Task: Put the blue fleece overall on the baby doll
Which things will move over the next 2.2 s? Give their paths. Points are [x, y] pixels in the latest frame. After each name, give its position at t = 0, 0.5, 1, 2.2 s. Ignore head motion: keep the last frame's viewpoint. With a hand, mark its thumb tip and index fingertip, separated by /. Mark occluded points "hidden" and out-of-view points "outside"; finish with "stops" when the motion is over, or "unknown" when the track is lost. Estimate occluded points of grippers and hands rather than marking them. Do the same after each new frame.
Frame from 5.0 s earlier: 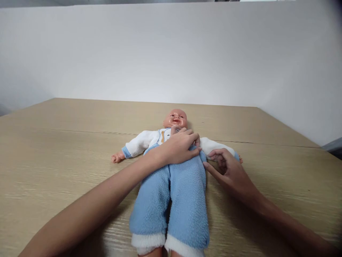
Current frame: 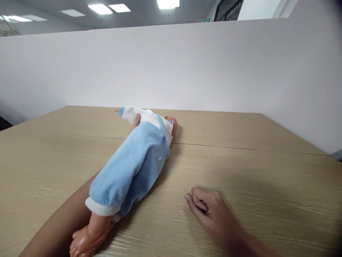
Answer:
baby doll in blue fleece overall: hidden hidden [161, 169] [177, 179]
right hand: [190, 196]/[206, 210] [198, 201]/[207, 206] [191, 181]/[201, 197] unknown

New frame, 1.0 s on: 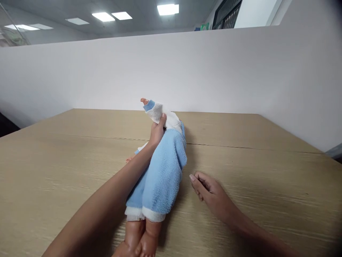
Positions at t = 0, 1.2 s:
baby doll in blue fleece overall: [162, 166] [177, 175]
left hand: [169, 112]/[169, 116] [158, 139]/[151, 148]

